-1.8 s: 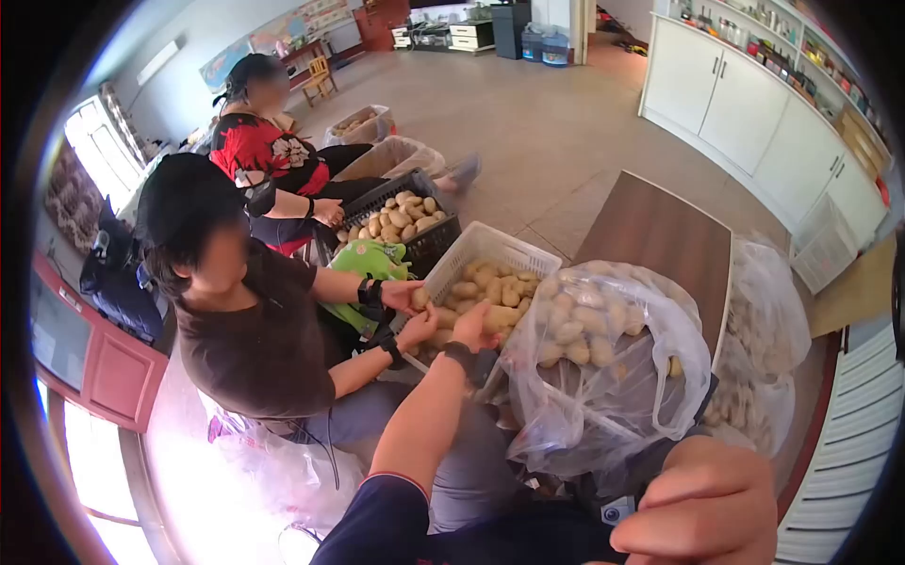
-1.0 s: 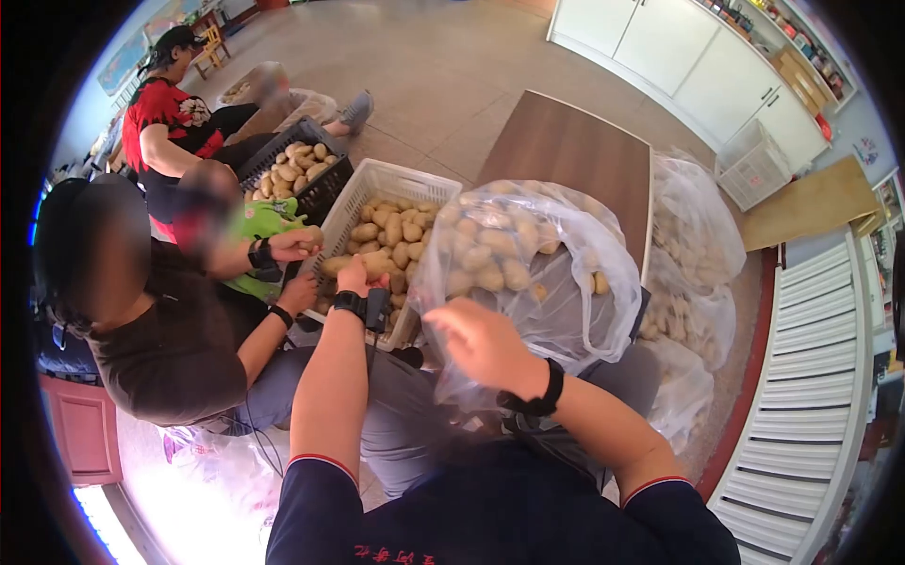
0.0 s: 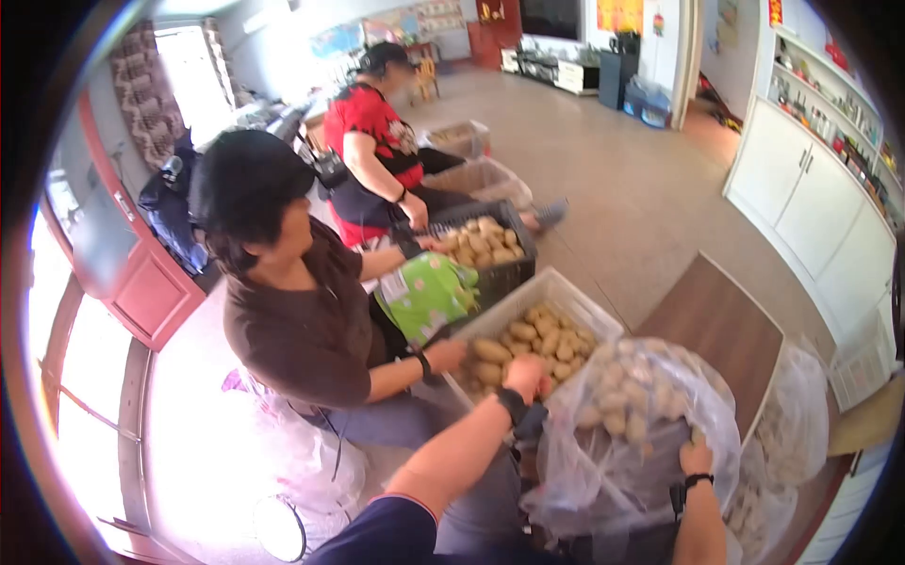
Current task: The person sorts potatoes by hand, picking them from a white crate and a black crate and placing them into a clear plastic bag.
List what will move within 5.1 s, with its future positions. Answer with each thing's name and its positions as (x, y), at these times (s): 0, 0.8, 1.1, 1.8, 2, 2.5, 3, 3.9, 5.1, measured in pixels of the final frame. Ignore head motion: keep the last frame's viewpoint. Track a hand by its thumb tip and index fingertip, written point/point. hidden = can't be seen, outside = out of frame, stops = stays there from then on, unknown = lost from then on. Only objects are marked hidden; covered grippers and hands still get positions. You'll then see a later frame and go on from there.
small yellow potato: (697, 436) (685, 436) (688, 435) (683, 436) (679, 437) (669, 439) (658, 441) (595, 416) hidden
left hand: (542, 362)/(542, 364) (548, 357)/(550, 360) (550, 358)/(550, 361) (552, 360)/(551, 359) (554, 359)/(553, 361) (551, 358)/(552, 361) (566, 364)/(564, 367) (603, 391)/(603, 401) (522, 359)/(522, 361)
right hand: (689, 445)/(694, 431) (668, 451)/(690, 430) (670, 446)/(694, 429) (654, 454)/(682, 432) (655, 454)/(682, 432) (655, 460)/(665, 436) (654, 443)/(666, 428) (614, 414)/(599, 427) (649, 473)/(662, 458)

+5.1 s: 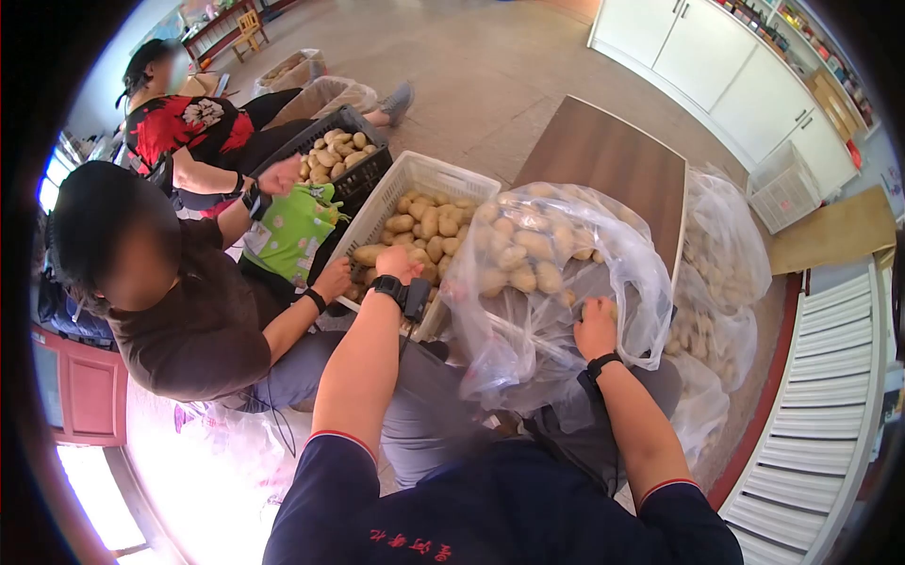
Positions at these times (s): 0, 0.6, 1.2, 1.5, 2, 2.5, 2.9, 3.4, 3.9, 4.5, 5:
oval tan potato: hidden (585, 297) (498, 279) (480, 256) hidden hidden hidden hidden hidden hidden hidden
small oval potato: (609, 312) (609, 312) (609, 312) (609, 312) (602, 308) (576, 298) (551, 288) (473, 264) hidden hidden hidden
left hand: (404, 251)/(406, 252) (449, 235)/(450, 237) (502, 259)/(508, 266) (473, 239)/(479, 245) (412, 243)/(416, 241) (409, 244)/(410, 241) (460, 243)/(462, 241) (476, 242)/(485, 251) (415, 244)/(418, 239) (440, 235)/(443, 235) (451, 238)/(453, 238)
right hand: (581, 321)/(589, 302) (591, 299)/(590, 288) (511, 267)/(503, 288) (535, 293)/(535, 298) (594, 318)/(606, 303) (587, 311)/(592, 300) (564, 282)/(551, 283) (513, 264)/(509, 269) (561, 299)/(564, 281) (548, 300)/(549, 276) (552, 311)/(549, 288)

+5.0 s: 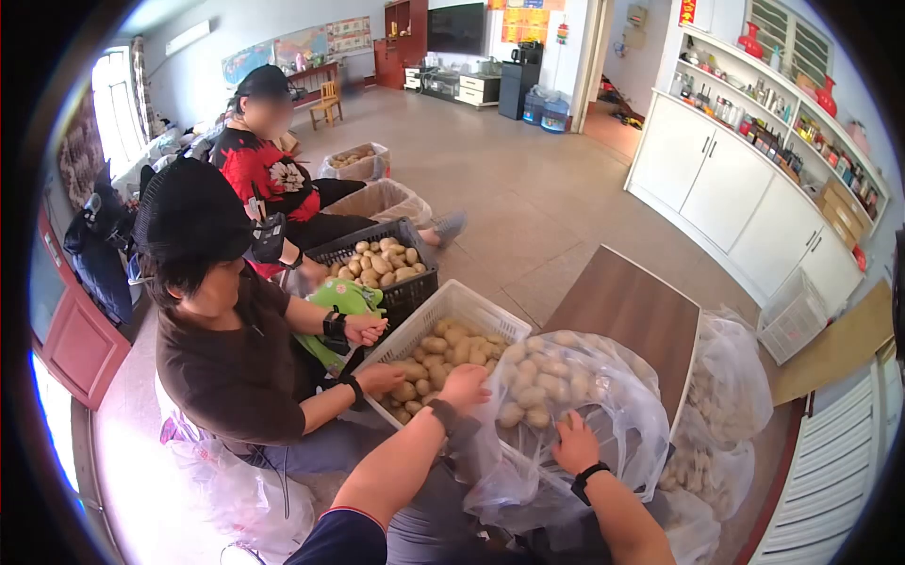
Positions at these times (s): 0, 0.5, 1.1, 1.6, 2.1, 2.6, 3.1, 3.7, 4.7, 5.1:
smooth tan potato: hidden (571, 425) (575, 437) (598, 435) (551, 424) (524, 413) (462, 382) hidden hidden hidden
left hand: (485, 371)/(486, 371) (481, 370)/(483, 370) (482, 372)/(484, 373) (485, 372)/(485, 372) (523, 395)/(523, 396) (526, 394)/(529, 405) (457, 364)/(460, 377) (442, 377)/(442, 375) (495, 378)/(495, 380) (456, 371)/(453, 374)
right hand: (561, 445)/(561, 425) (572, 440)/(568, 433) (577, 449)/(582, 429) (592, 445)/(605, 427) (561, 418)/(551, 424) (548, 409)/(536, 432) (584, 462)/(592, 451) (593, 451)/(596, 444) (532, 449)/(543, 459) (523, 472)/(535, 481)

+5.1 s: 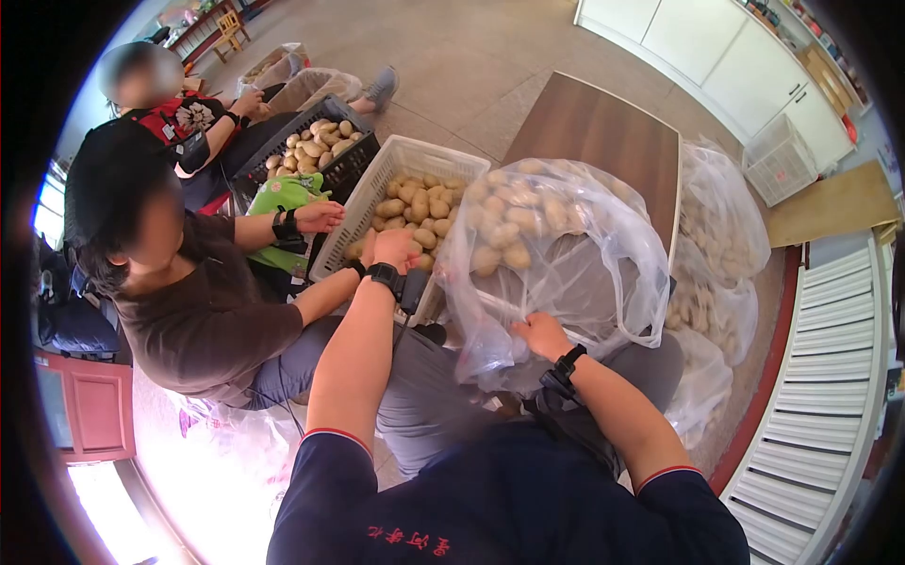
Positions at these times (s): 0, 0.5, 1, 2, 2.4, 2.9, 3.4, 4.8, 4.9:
left hand: (412, 228)/(410, 232) (479, 268)/(458, 252) (443, 244)/(444, 244) (429, 213)/(435, 220) (422, 202)/(428, 207) (417, 190)/(425, 195) (412, 193)/(418, 198) (501, 345)/(509, 336) (505, 351)/(510, 340)
right hand: (513, 325)/(530, 333) (527, 331)/(539, 334) (534, 322)/(545, 319) (495, 247)/(492, 242) (452, 290)/(441, 277) (474, 338)/(470, 326) (505, 357)/(500, 345) (518, 377)/(506, 373) (525, 348)/(512, 344)

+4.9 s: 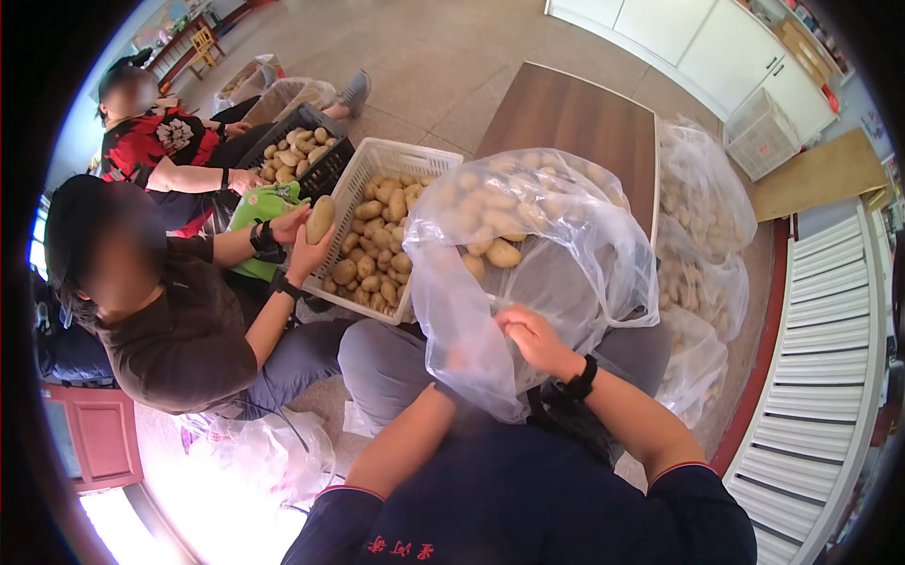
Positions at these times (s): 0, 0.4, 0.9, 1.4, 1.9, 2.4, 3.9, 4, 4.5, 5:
clear plastic bag of potatoes: (530, 266) (526, 257) (523, 252) (523, 255) (526, 255) (524, 261) (509, 259) stops
plump tan potato: hidden hidden hidden (533, 286) (486, 333) (560, 187) (484, 241) (474, 230) (402, 229) hidden
left hand: (489, 341)/(494, 330) (479, 334)/(482, 318) (493, 331)/(497, 311) (474, 322)/(479, 322) (424, 250)/(431, 238) (465, 242)/(465, 240) (490, 252)/(489, 223) (479, 238)/(478, 219) (400, 210)/(403, 225) (387, 225)/(390, 230)
right hand: (504, 335)/(492, 332) (478, 320)/(472, 310) (498, 318)/(483, 308) (542, 294)/(528, 276) (492, 337)/(486, 321) (559, 189)/(558, 181) (501, 219)/(482, 247) (503, 227)/(489, 251) (511, 269)/(510, 246) (505, 269)/(496, 246)

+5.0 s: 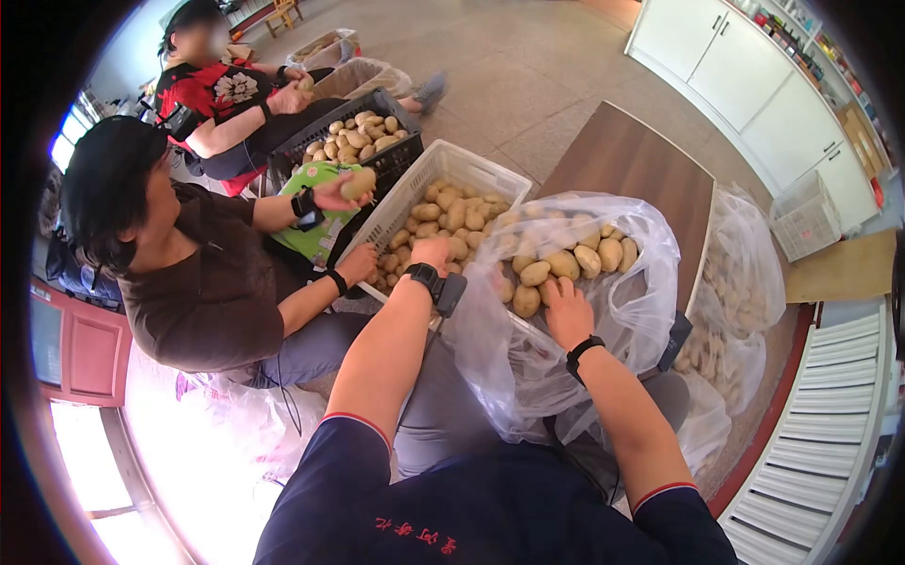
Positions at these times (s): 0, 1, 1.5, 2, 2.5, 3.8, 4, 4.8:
long yellow potato: (549, 290) (573, 314) (545, 295) (536, 271) (459, 235) hidden hidden hidden
left hand: (448, 235)/(448, 241) (495, 235)/(495, 239) (533, 274)/(535, 263) (524, 263)/(526, 249) (454, 226)/(451, 223) (438, 251)/(442, 247) (439, 251)/(442, 249) (482, 233)/(486, 235)
right hand: (555, 307)/(552, 284) (580, 314)/(576, 308) (564, 284)/(545, 292) (551, 268)/(537, 280) (523, 318)/(520, 281) (560, 336)/(550, 314) (561, 337)/(551, 316) (571, 330)/(562, 312)

